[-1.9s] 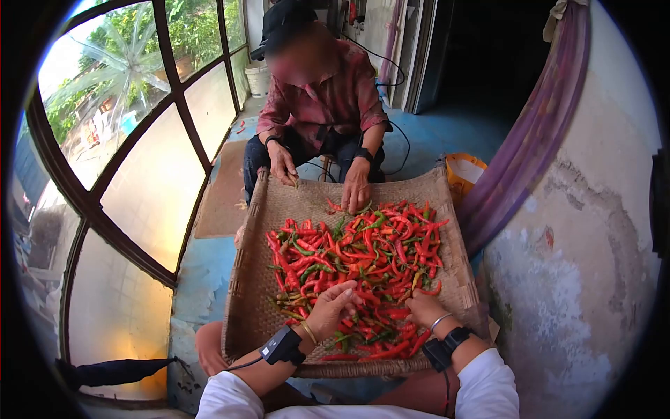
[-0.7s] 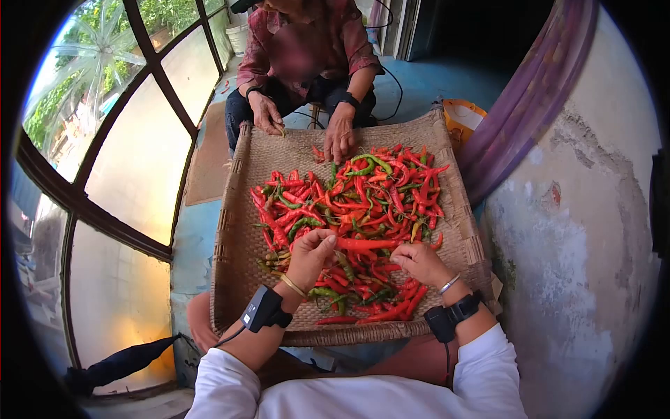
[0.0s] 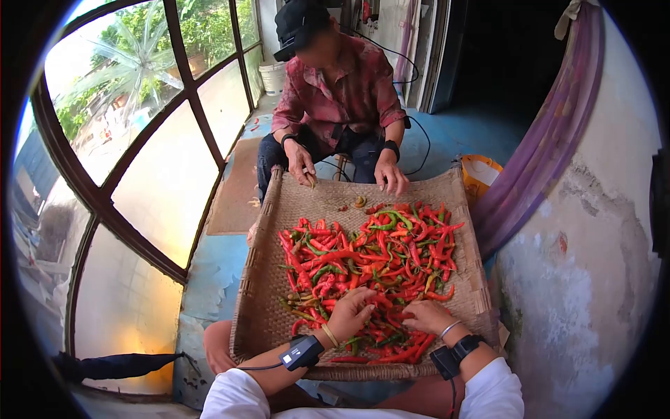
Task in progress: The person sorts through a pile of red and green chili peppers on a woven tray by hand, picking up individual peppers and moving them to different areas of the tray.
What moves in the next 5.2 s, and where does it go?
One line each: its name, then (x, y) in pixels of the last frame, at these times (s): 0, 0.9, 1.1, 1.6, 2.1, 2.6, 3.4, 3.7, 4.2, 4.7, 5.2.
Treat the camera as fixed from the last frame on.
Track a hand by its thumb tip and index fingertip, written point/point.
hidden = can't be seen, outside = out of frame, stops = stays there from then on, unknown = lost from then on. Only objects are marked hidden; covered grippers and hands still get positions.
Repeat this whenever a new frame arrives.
curved orange-red chili pepper: hidden (395, 304) (398, 314) (394, 285) (330, 245) (330, 245) (330, 245) (330, 245) (330, 245) hidden hidden
dark green chili pepper: hidden hidden hidden hidden hidden hidden (396, 319) (389, 302) (388, 307) (384, 287) hidden
left hand: (372, 306)/(374, 293) (380, 317)/(383, 308) (385, 324)/(387, 314) (377, 312)/(383, 308) (387, 324)/(390, 327) (386, 331)/(390, 325) (388, 328)/(394, 328) (381, 309)/(389, 305) (378, 311)/(383, 315) (366, 294)/(370, 302) (336, 277)/(356, 283)
right hand: (407, 322)/(407, 310) (399, 310)/(395, 297) (404, 310)/(400, 308) (436, 278)/(423, 284) (403, 350)/(402, 338) (396, 340)/(398, 338) (400, 321)/(393, 316) (403, 294)/(396, 291) (394, 303)/(389, 298) (406, 288)/(401, 286) (380, 340)/(378, 328)

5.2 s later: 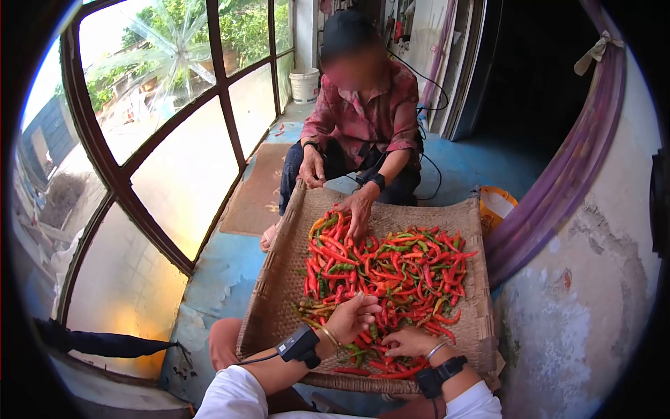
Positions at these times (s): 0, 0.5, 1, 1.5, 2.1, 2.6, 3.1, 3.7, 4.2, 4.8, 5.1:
plump red chili pepper: hidden hidden (392, 330) (405, 320) (353, 274) (332, 290) stops
thick orange-red chili pepper: hidden hidden hidden hidden hidden hidden hidden (401, 324) (408, 320) (417, 317) (424, 313)
left hand: (353, 290)/(371, 298) (388, 330)/(390, 330) (389, 327)/(391, 328) (395, 336)/(394, 342) (365, 295)/(370, 293) (384, 318)/(388, 324) (386, 332)/(388, 332) (388, 328)/(391, 323) (389, 330)/(393, 328) stops
right hand: (386, 355)/(385, 343) (387, 363)/(387, 353) (404, 325)/(400, 328) (418, 306)/(412, 309) (400, 320)/(400, 314) (387, 356)/(385, 347) (381, 356)/(383, 352) (410, 318)/(406, 323) (409, 316)/(405, 312) (412, 314)/(408, 315) (420, 311)/(416, 312)

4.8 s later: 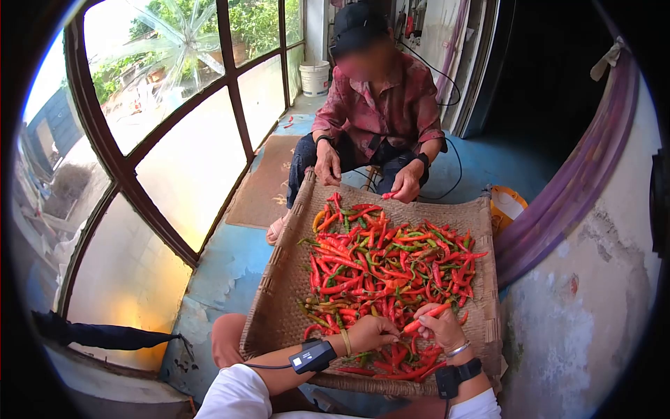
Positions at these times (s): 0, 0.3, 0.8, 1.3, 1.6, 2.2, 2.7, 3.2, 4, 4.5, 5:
thick orange-red chili pepper: (425, 318) (432, 315) (422, 311) (395, 275) (395, 275) hidden hidden hidden hidden hidden hidden
small red chili pepper: hidden hidden hidden hidden hidden (407, 333) (394, 329) (388, 333) (387, 331) (399, 317) (392, 323)
left hand: (395, 339)/(398, 335) (397, 336)/(397, 331) (394, 323)/(393, 327) (374, 297)/(384, 304) (398, 332)/(395, 341) (398, 340)/(401, 335) (391, 329)/(392, 332) unknown
right hand: (421, 316)/(417, 316) (429, 312)/(426, 313) (466, 288)/(461, 291) (409, 341)/(413, 331) (409, 348)/(414, 337) (413, 324)/(410, 321) (399, 328)/(396, 327) (397, 331)/(398, 327) (399, 332)/(397, 329) (408, 319)/(404, 319) (397, 328)/(396, 331)

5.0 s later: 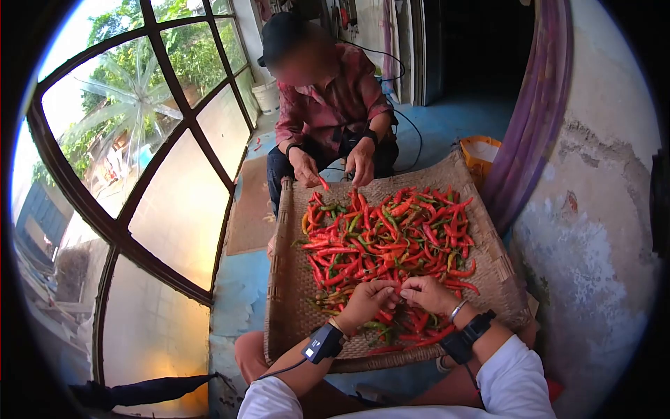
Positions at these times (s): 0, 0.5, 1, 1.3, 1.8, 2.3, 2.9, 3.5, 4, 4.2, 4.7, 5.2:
small red chili pepper: (397, 290) (342, 259) hidden hidden hidden hidden hidden hidden hidden hidden hidden hidden
straight yellow-green chili pepper: hidden hidden hidden (398, 296) (410, 280) (370, 256) (349, 266) stops
curved olive-green chili pepper: hidden hidden hidden hidden hidden hidden hidden (402, 301) (368, 254) (367, 249) hidden hidden
left hand: (390, 289)/(398, 285) (333, 256)/(336, 249) (393, 295)/(399, 286) (398, 301)/(402, 290) (397, 296)/(399, 295) (373, 275)/(380, 275) (399, 291)/(408, 298) (402, 304)/(406, 301) (358, 264)/(367, 265) (345, 261)/(350, 255) (385, 282)/(392, 279) (405, 305)/(410, 295)
right hand: (403, 293)/(404, 297) (407, 306)/(411, 301) (403, 312)/(402, 313) (411, 298)/(406, 304) (442, 265)/(430, 273) (415, 287)/(410, 276) (423, 319)/(421, 309) (411, 306)/(411, 302) (416, 301)/(417, 299) (426, 296)/(425, 286) (431, 310)/(429, 301) (414, 306)/(412, 302)

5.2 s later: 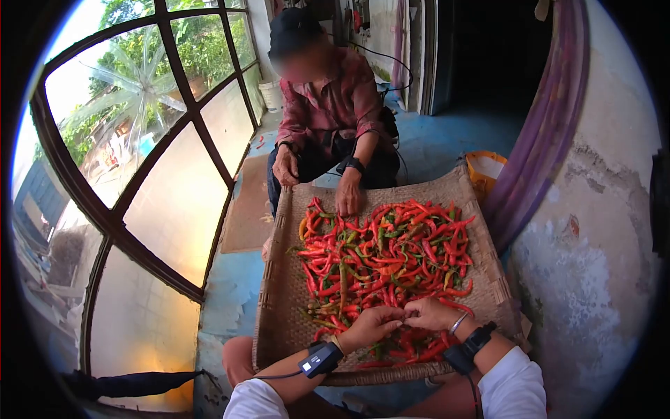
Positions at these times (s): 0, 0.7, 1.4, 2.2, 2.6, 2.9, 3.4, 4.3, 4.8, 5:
slender orange chili pepper: hidden hidden (395, 307) (398, 298) (393, 263) (393, 263) (393, 263) (393, 263) hidden hidden
wrinkled red chili pepper: hidden hidden hidden hidden hidden hidden hidden (395, 307) (367, 285) hidden
left hand: (399, 322)/(405, 313) (399, 328)/(402, 325) (379, 296)/(383, 297) (379, 295)/(382, 300) (371, 288)/(379, 287) (386, 303)/(391, 303) (388, 313)/(390, 308) (391, 308)/(392, 313) (356, 282)/(367, 283) (385, 303)/(393, 307)
right hand: (407, 324)/(406, 319) (407, 325)/(403, 322) (405, 317)/(407, 318) (410, 309)/(408, 312) (437, 270)/(429, 274) (448, 264)/(444, 260) (423, 328)/(421, 318) (400, 328)/(411, 322) (422, 337)/(414, 323) (428, 333)/(422, 324)

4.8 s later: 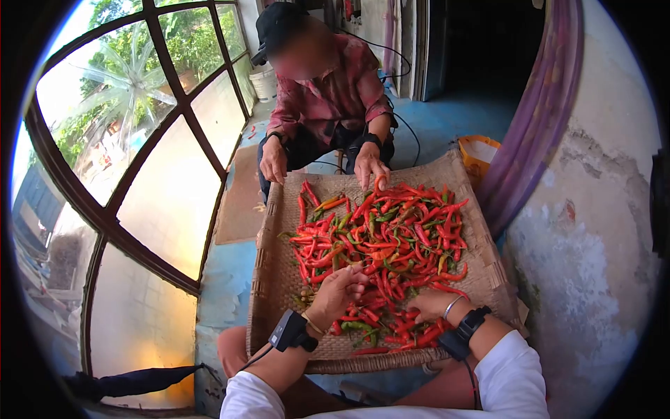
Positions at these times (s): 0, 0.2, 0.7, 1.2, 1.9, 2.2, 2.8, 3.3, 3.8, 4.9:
long deep red chili pepper: hidden hidden (393, 310) (378, 281) (323, 253) stops
short bright red chili pepper: hidden hidden hidden hidden hidden hidden hidden hidden (394, 330) (368, 274)
left hand: (348, 267)/(359, 268) (377, 288)/(386, 292) (387, 305)/(392, 301) (353, 273)/(354, 272) (376, 306)/(378, 298) (381, 319)/(388, 306) (357, 322)/(345, 316) (341, 308)/(331, 302) (389, 323)/(402, 299) (370, 290)/(364, 290)
right hand: (418, 323)/(409, 309) (423, 319)/(417, 310) (397, 314)/(396, 307) (402, 292)/(403, 289) (425, 305)/(429, 295) (420, 305)/(424, 297) (416, 331)/(418, 324) (416, 316)/(413, 309) (409, 325)/(402, 325) (441, 304)/(436, 301)

